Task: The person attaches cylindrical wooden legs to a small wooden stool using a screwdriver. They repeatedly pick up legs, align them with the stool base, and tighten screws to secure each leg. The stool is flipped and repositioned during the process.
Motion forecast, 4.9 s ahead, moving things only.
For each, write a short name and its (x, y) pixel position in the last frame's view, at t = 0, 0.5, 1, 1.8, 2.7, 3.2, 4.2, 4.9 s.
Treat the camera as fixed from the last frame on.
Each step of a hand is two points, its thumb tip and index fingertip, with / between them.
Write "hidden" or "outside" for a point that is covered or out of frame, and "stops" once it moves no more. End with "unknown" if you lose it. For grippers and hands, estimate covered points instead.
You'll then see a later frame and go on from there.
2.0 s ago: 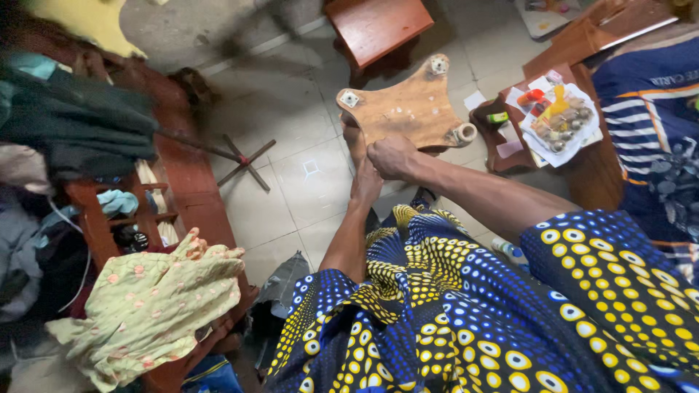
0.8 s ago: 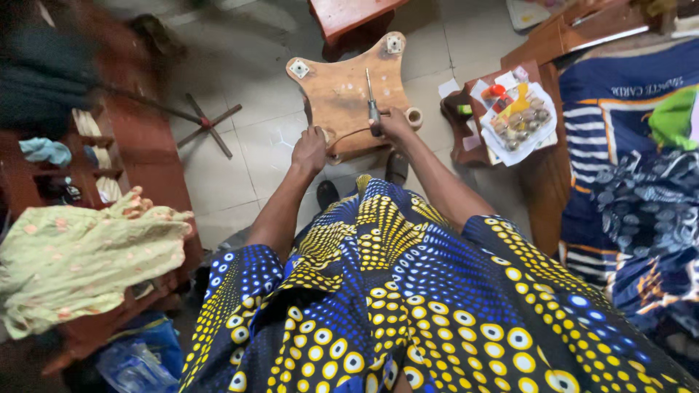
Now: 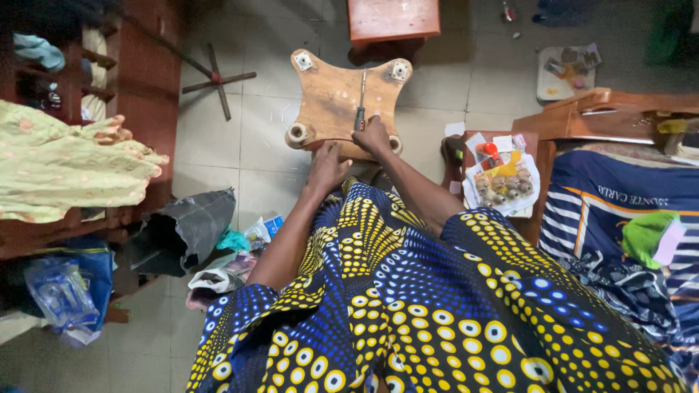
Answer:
left hand: (350, 163)/(340, 143) (360, 140)/(363, 132) (368, 119)/(369, 106) (464, 4)/(456, 23) outside outside outside outside
right hand: (353, 133)/(372, 121) (380, 151)/(384, 158) (396, 133)/(399, 140) (485, 33)/(482, 43) outside outside outside outside

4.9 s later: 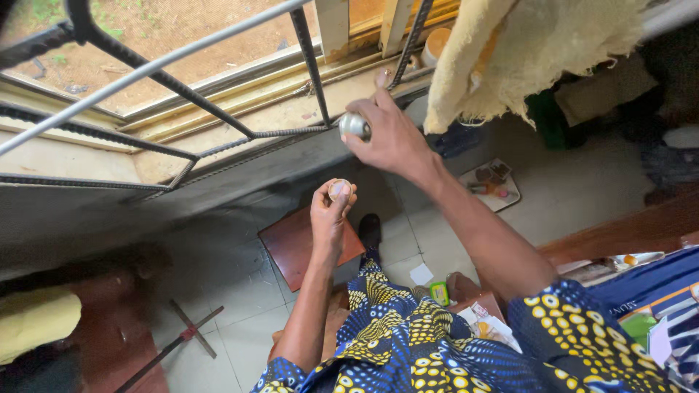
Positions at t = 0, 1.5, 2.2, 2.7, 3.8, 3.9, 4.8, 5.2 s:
cream round leg foot cap: (340, 191) outside outside outside outside outside outside outside
shiny cylindrical leg body: (355, 127) outside outside hidden outside outside outside outside
left hand: (345, 188)/(337, 179) outside outside outside outside outside outside outside
right hand: (349, 140)/(353, 110) outside outside (235, 367)/(243, 362) outside outside outside outside

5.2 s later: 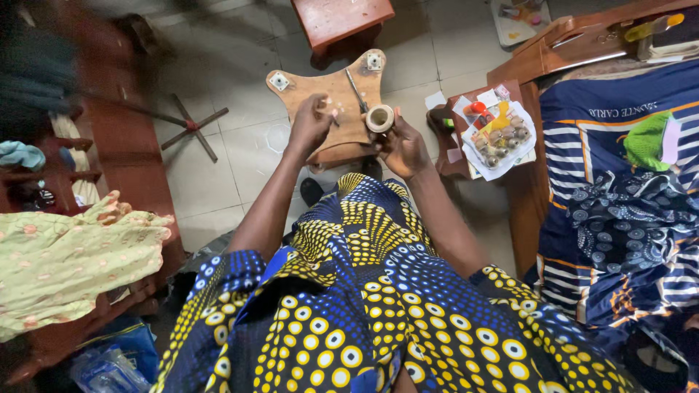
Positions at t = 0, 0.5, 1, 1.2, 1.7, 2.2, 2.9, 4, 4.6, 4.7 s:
black-handled screwdriver: (358, 95) (358, 95) (358, 95) (358, 95) (358, 95) (358, 95) (358, 95) (358, 95) (382, 81) (379, 82)
cream round leg foot cap: (379, 118) (384, 113) (355, 109) (336, 109) (323, 113) (307, 104) (341, 105) (374, 101) (362, 109) (361, 108)
shiny cylindrical leg body: (377, 132) (386, 126) (360, 120) (340, 119) hidden hidden (330, 111) hidden (353, 119) (354, 122)
left hand: (335, 113)/(325, 97) (331, 115)/(322, 108) (325, 109)/(321, 102) (333, 117)/(327, 107) (334, 140)/(310, 94) (321, 122)/(294, 90) (313, 110)/(321, 105) (374, 117)/(372, 80) (372, 122)/(358, 96) (374, 120)/(357, 97)
right hand: (399, 109)/(370, 113) (405, 105)/(380, 105) (370, 107)/(350, 99) (350, 108)/(329, 101) (343, 109)/(314, 97) (328, 103)/(319, 86) (341, 107)/(326, 95) (377, 101)/(383, 86) (384, 100)/(400, 84) (380, 106)/(397, 84)

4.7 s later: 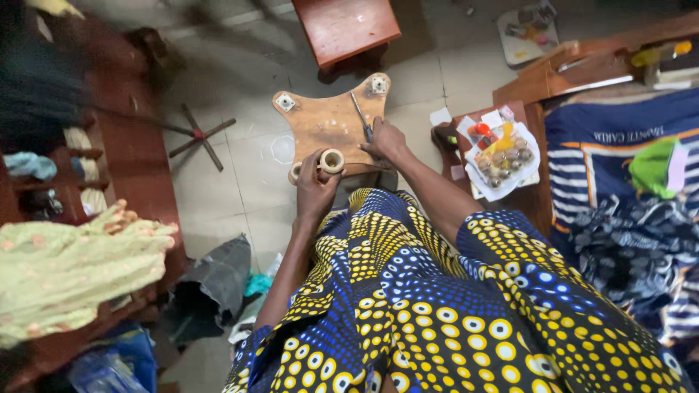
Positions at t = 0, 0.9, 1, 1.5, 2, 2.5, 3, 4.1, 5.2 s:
black-handled screwdriver: (364, 122) (353, 122) (345, 122) (334, 118) (316, 119) (312, 118) (319, 108) (367, 101) (358, 87)
cream round leg foot cap: (332, 160) (309, 139) (308, 133) (302, 128) (304, 127) (304, 128) (311, 126) (354, 107) (348, 102)
shiny cylindrical leg body: (325, 174) (306, 153) (303, 147) (295, 140) (296, 139) (297, 139) (302, 136) hidden hidden
left hand: (344, 172)/(328, 151) (325, 149)/(302, 129) (323, 145)/(301, 123) (316, 141)/(296, 115) (317, 141)/(299, 113) (317, 141)/(299, 115) (321, 140)/(307, 114) (359, 111)/(353, 96) (355, 112)/(346, 87)
right hand: (362, 148)/(380, 127) (364, 135)/(356, 115) (357, 136)/(346, 115) (342, 132)/(332, 112) (313, 121)/(314, 104) (303, 122)/(306, 97) (307, 116)/(327, 94) (368, 112)/(370, 92) (345, 98)/(368, 83)

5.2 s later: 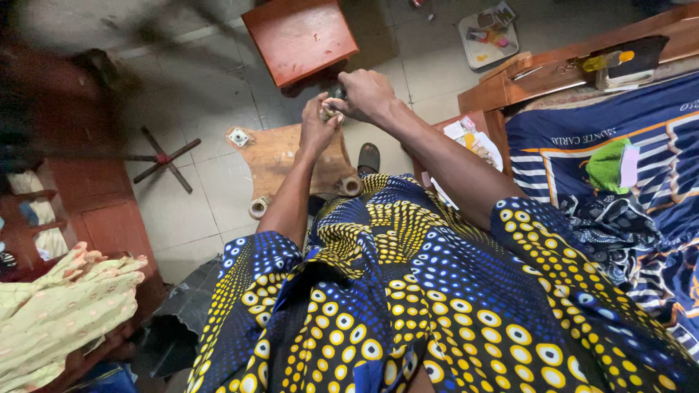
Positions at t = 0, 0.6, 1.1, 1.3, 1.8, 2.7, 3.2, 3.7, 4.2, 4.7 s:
black-handled screwdriver: (339, 95) (332, 99) (344, 93) (344, 104) (341, 112) hidden hidden hidden hidden hidden
cream round leg foot cap: (329, 110) (339, 118) (343, 120) (342, 120) (332, 124) (332, 125) (330, 123) (326, 120) (330, 119) (332, 118)
left hand: (336, 119)/(325, 96) (331, 105)/(333, 93) (343, 110)/(339, 95) (344, 114)/(344, 96) (333, 132)/(327, 110) (338, 129)/(328, 113) (335, 119)/(334, 114) (337, 121)/(329, 102) (336, 112)/(332, 94) (339, 120)/(334, 98)
right hand: (327, 106)/(349, 90) (330, 99)/(330, 82) (340, 95)/(356, 84) (345, 102)/(353, 86) (348, 118)/(350, 103) (321, 110)/(345, 103) (324, 106)/(347, 101) (322, 110)/(346, 107) (329, 111)/(346, 105) (336, 107)/(347, 99)

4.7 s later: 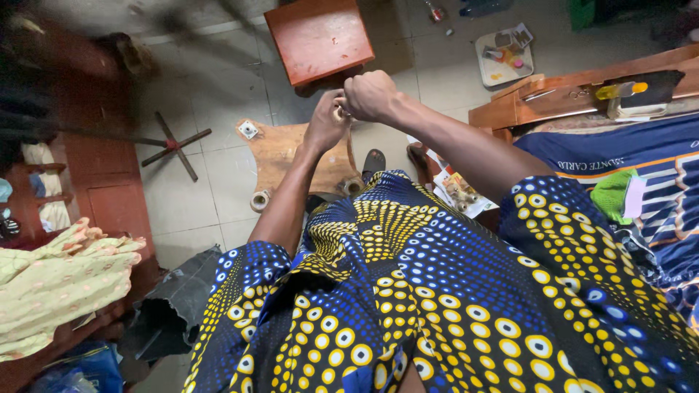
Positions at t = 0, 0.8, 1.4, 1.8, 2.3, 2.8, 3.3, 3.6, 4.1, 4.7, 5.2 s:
black-handled screwdriver: hidden hidden hidden hidden hidden hidden (364, 84) (333, 113) (312, 135) (301, 123) (281, 126)
cream round leg foot cap: (340, 111) hidden hidden hidden hidden hidden (345, 94) stops
left hand: (347, 113)/(344, 92) (350, 120)/(347, 90) (343, 114)/(341, 98) (341, 110)/(340, 101) (342, 105)/(343, 96) (344, 105)/(344, 95) (333, 104)/(325, 92) (335, 110)/(338, 109) (323, 146)/(309, 140) (309, 133)/(293, 131) (332, 97)/(321, 89)
right hand: (345, 101)/(357, 95) (362, 118)/(355, 108) (343, 101)/(349, 98) (348, 100)/(344, 94) (348, 103)/(349, 99) (344, 95)/(348, 89) (367, 90)/(375, 89) (341, 140)/(342, 124) (340, 143)/(342, 137) (343, 146)/(343, 141) (370, 113)/(367, 113)

